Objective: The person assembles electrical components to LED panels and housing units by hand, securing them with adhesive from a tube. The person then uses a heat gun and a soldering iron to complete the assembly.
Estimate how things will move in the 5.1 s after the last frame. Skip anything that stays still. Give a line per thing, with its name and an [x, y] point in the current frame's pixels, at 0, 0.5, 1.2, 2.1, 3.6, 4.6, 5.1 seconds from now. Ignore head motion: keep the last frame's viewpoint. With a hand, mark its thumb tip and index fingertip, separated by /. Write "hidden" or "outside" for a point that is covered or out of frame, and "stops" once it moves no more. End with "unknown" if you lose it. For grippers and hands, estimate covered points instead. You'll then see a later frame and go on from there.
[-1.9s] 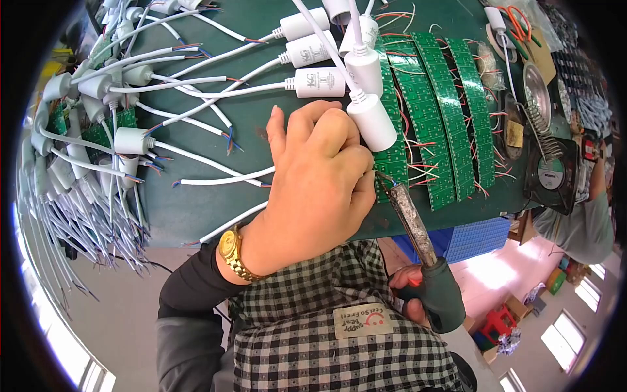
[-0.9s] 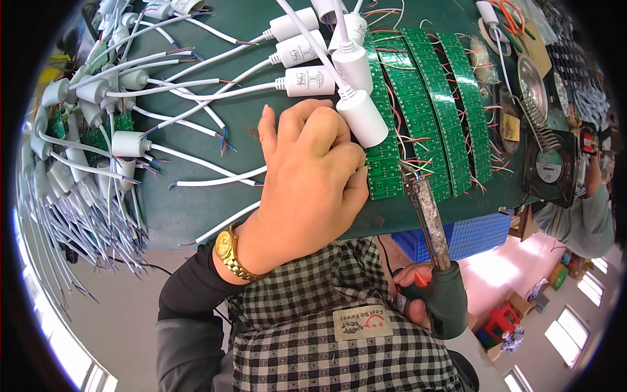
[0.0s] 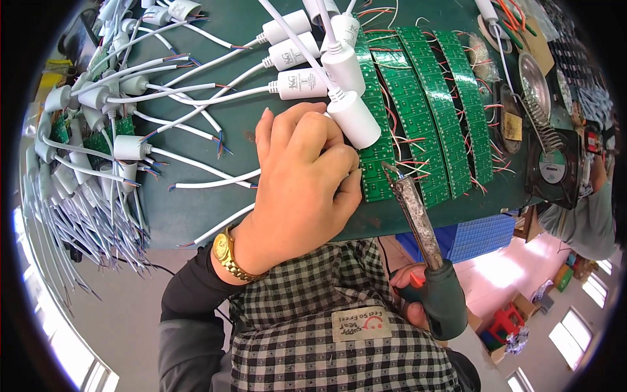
soldering gun with dark green handle: [438, 272] [432, 272] [431, 271] [446, 274] [450, 270] [441, 264] [435, 260]
right hand: [407, 309]/[412, 268] [398, 301]/[406, 271] [395, 303]/[406, 278] [408, 308]/[413, 281] [427, 307]/[427, 264] [412, 296]/[418, 263] [405, 290]/[412, 262]

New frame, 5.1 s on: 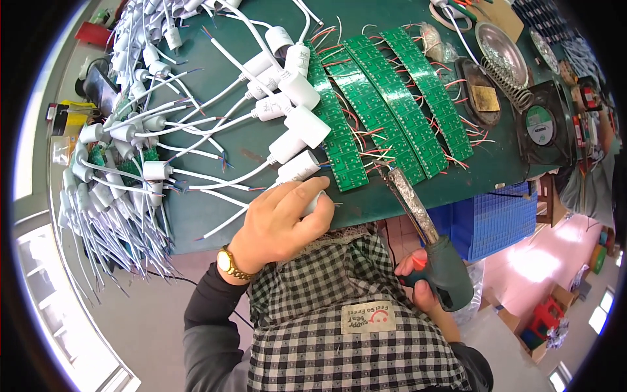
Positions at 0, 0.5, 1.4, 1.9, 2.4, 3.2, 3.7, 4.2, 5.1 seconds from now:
soldering gun with dark green handle: [438, 249] [431, 257] [426, 263] [443, 265] [454, 257] [444, 259] [428, 258] [439, 264] [436, 263]
left hand: [315, 209]/[325, 199] [322, 191]/[321, 194] [321, 182]/[321, 184] [325, 181]/[320, 187] [319, 180]/[319, 185] [327, 184]/[321, 189] stops
right hand: [412, 283]/[413, 254] [405, 293]/[403, 268] [398, 298]/[408, 273] [411, 298]/[418, 266] [419, 291]/[425, 259] [411, 301]/[417, 267] [402, 300]/[412, 272] [405, 301]/[414, 266] [411, 301]/[414, 262]

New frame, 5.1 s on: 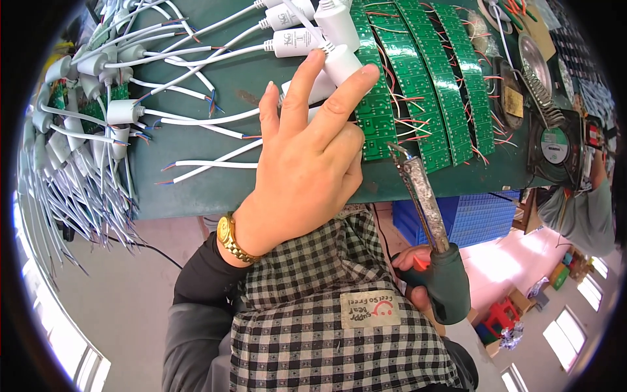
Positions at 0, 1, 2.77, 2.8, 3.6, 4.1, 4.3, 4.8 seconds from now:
soldering gun with dark green handle: [443, 256] [469, 248] [483, 143] [483, 139] [471, 174] [478, 172] [472, 172] [474, 162]
green circuit board strip: [375, 86] [372, 66] hidden hidden hidden hidden hidden hidden
left hand: [342, 146]/[334, 151] [352, 168]/[364, 148] unknown
right hand: [415, 293]/[417, 250] [439, 275]/[449, 233] [467, 125]/[463, 100] [464, 129]/[460, 103] [457, 168]/[455, 127] [462, 177]/[461, 134] [451, 181]/[450, 137] [458, 173]/[452, 129]

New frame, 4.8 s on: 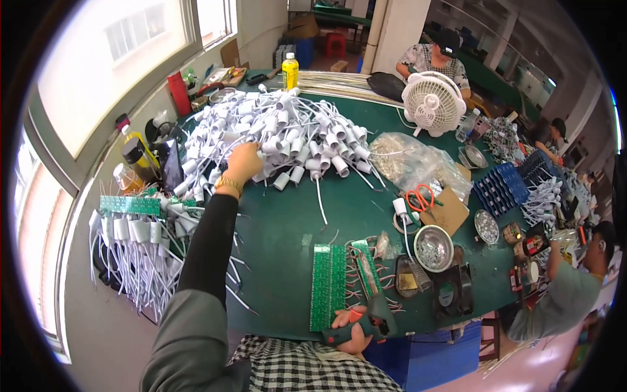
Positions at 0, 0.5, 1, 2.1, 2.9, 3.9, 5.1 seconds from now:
soldering gun with dark green handle: [370, 321] [375, 324] [378, 327] [378, 331] [354, 366] [340, 389] [352, 387]
bunch of white lamp sockets: [253, 165] [261, 226] [264, 234] stops
left hand: [255, 159]/[261, 148] [256, 236]/[255, 217] [281, 172]/[283, 171] [320, 286]/[321, 275] [302, 325]/[302, 321] stops
right hand: [357, 327]/[358, 306] [363, 325]/[364, 305] [363, 329]/[367, 309] [363, 334]/[368, 313] [329, 375]/[336, 362] outside outside/[328, 390]

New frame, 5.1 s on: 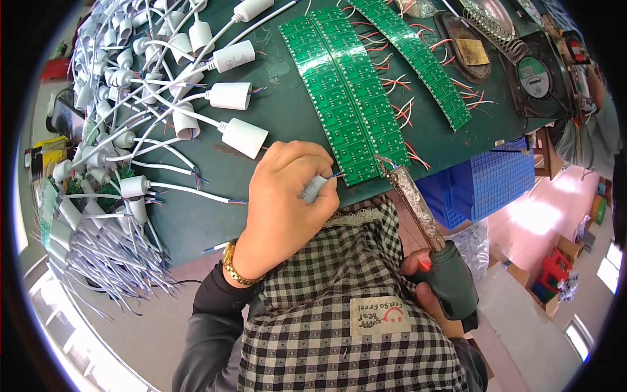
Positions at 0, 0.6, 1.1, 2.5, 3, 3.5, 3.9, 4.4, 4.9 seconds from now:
soldering gun with dark green handle: [443, 255] [427, 250] [450, 259] [454, 242] [448, 239] [416, 235] [419, 236] [447, 242] [431, 237]
white lamp socket with cord: [313, 188] [320, 174] hidden [322, 196] stops
white lamp socket with cord: [245, 137] [245, 137] [245, 137] [238, 134] [292, 170] [305, 159] [307, 159] stops
left hand: [324, 183]/[322, 175] [324, 175]/[321, 170] [329, 170]/[321, 167] [247, 153]/[256, 136] [312, 165]/[313, 159] [317, 164]/[313, 158] stops
right hand: [411, 283]/[411, 271] [405, 274]/[409, 258] [418, 286]/[422, 257] [427, 272]/[424, 251] [422, 277]/[422, 243] [407, 266]/[401, 250] [404, 265]/[402, 252] [420, 277]/[415, 257] [408, 281]/[408, 257]

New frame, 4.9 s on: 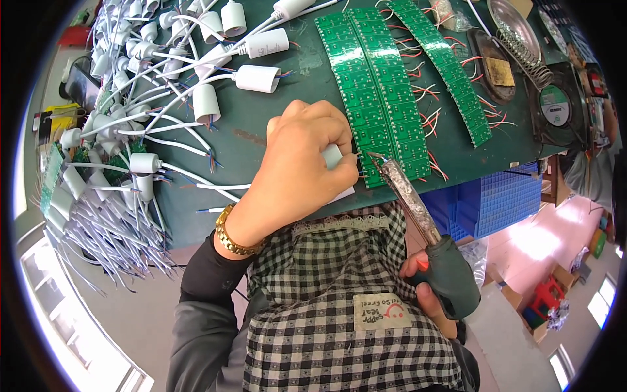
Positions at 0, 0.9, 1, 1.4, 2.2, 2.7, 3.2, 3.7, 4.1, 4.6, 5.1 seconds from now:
soldering gun with dark green handle: [439, 248] [461, 254] [459, 254] [463, 256] [460, 254] [449, 249] [433, 243] [418, 236] [436, 247] [432, 244] [430, 247]
white lamp socket with cord: [332, 155] [336, 154] [339, 152] [338, 153] [333, 172] stops
white lamp socket with cord: [258, 78] [258, 78] [258, 78] [258, 78] [262, 78] [311, 134] [320, 135] [325, 134] [330, 133] stops
left hand: [342, 160]/[335, 155] [340, 158]/[333, 156] [342, 157]/[335, 155] [342, 157]/[335, 155] [265, 95]/[280, 67] [334, 134]/[335, 130] [333, 142]/[331, 139] [335, 139]/[330, 137] [341, 137]/[334, 134] stops
right hand: [412, 289]/[413, 265] [428, 288]/[428, 262] [425, 290]/[425, 267] [427, 293]/[425, 266] [433, 286]/[433, 258] [422, 277]/[421, 257] [402, 280]/[403, 255] [399, 269]/[404, 249] [408, 276]/[411, 256] [404, 275]/[410, 250] [403, 275]/[412, 252]

